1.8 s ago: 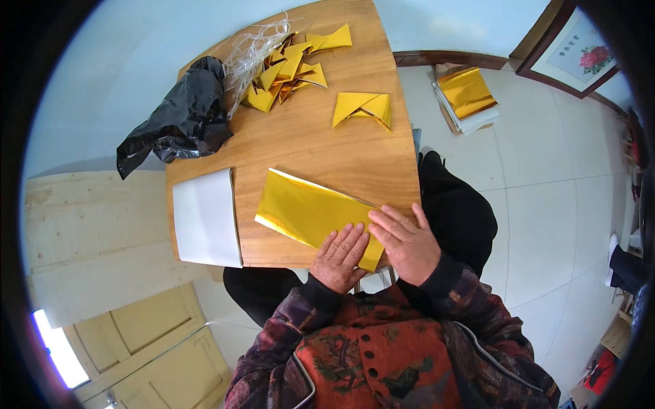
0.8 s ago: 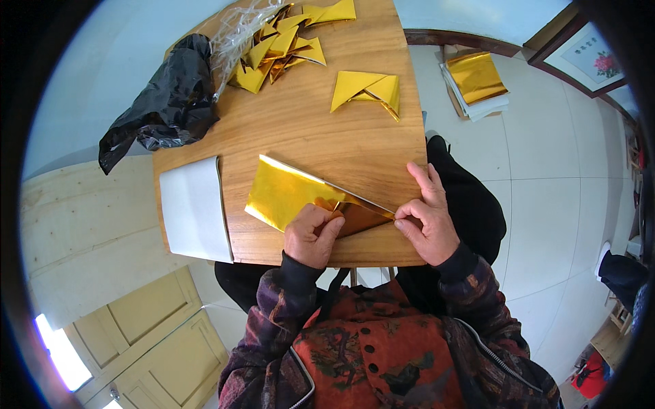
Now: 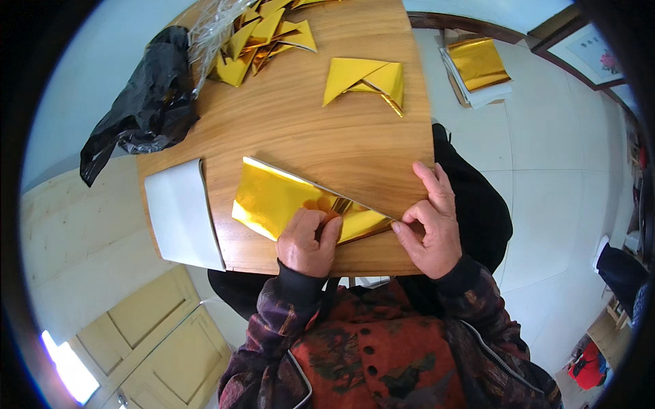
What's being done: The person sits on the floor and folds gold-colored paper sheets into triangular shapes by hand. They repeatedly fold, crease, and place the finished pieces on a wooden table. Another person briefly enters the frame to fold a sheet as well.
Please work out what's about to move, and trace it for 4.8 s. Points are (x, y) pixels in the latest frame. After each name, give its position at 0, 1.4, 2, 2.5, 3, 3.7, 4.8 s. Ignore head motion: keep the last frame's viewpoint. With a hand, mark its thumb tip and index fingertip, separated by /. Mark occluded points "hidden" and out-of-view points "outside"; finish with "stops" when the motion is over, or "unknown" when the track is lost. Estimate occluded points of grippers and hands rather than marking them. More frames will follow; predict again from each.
left hand: (334, 218)/(326, 221) (329, 223)/(321, 225) (333, 223)/(323, 223) (332, 220)/(323, 222) (334, 217)/(323, 218) (326, 247)/(326, 227) (313, 241)/(323, 224)
right hand: (403, 224)/(414, 223) (352, 284)/(346, 241) (357, 281)/(350, 239) (359, 275)/(350, 239) (364, 269)/(353, 235) (366, 262)/(336, 234) (359, 275)/(360, 223)

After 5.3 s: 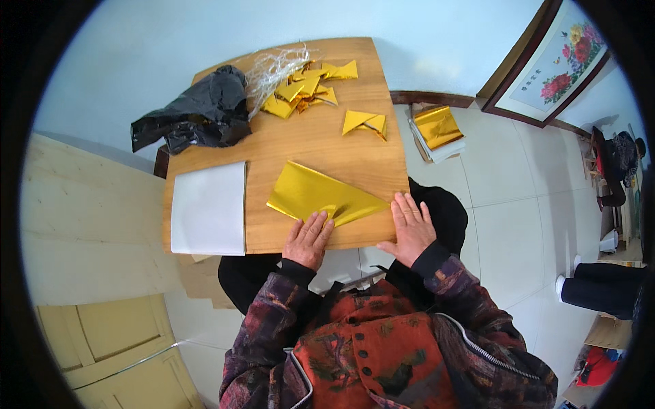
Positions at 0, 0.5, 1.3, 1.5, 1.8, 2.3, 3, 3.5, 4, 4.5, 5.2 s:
gold foil paper sheet: (323, 196) (321, 194) (336, 206) (326, 229) (330, 231) (350, 207) (350, 207) (351, 205) (352, 206) (345, 201) (353, 207)
left hand: (320, 241)/(331, 221) (327, 248)/(329, 221) (341, 213)/(337, 184) (331, 205)/(310, 190) (326, 206)/(325, 190) (317, 205)/(316, 190) (341, 225)/(337, 191) (352, 229)/(342, 190) (350, 235)/(343, 193) (346, 226)/(340, 198) (352, 251)/(345, 199)
right hand: (373, 250)/(384, 204) (375, 245)/(385, 202) (373, 281)/(369, 266) (367, 277)/(361, 256) (337, 272)/(328, 259) (384, 183)/(382, 177) (377, 227)/(366, 205) (384, 243)/(373, 224) (387, 248)/(376, 230) (339, 224)/(336, 195) (383, 231)/(383, 194)

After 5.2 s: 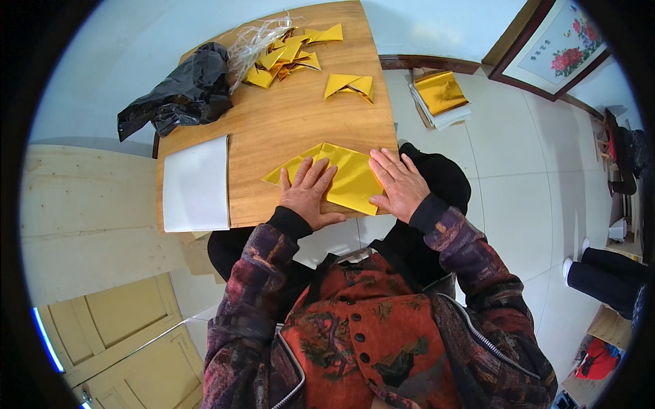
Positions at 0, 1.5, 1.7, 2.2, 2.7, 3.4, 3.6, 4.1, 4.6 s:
gold foil paper sheet: (340, 176) (342, 183) (342, 184) (337, 183) (329, 177) stops
left hand: (340, 222)/(332, 168) (343, 223)/(339, 173) (346, 222)/(344, 185) (344, 224)/(344, 196) (336, 209)/(334, 204) (328, 196)/(326, 197) (328, 196)/(326, 197) (326, 198)/(323, 200) (326, 200)/(321, 201)
right hand: (373, 201)/(373, 161) (376, 206)/(373, 174) (375, 206)/(372, 174) (376, 207)/(372, 176) (382, 204)/(373, 179) (384, 184)/(386, 181) (386, 183)/(388, 182) (387, 191)/(390, 185) (387, 185)/(392, 185)

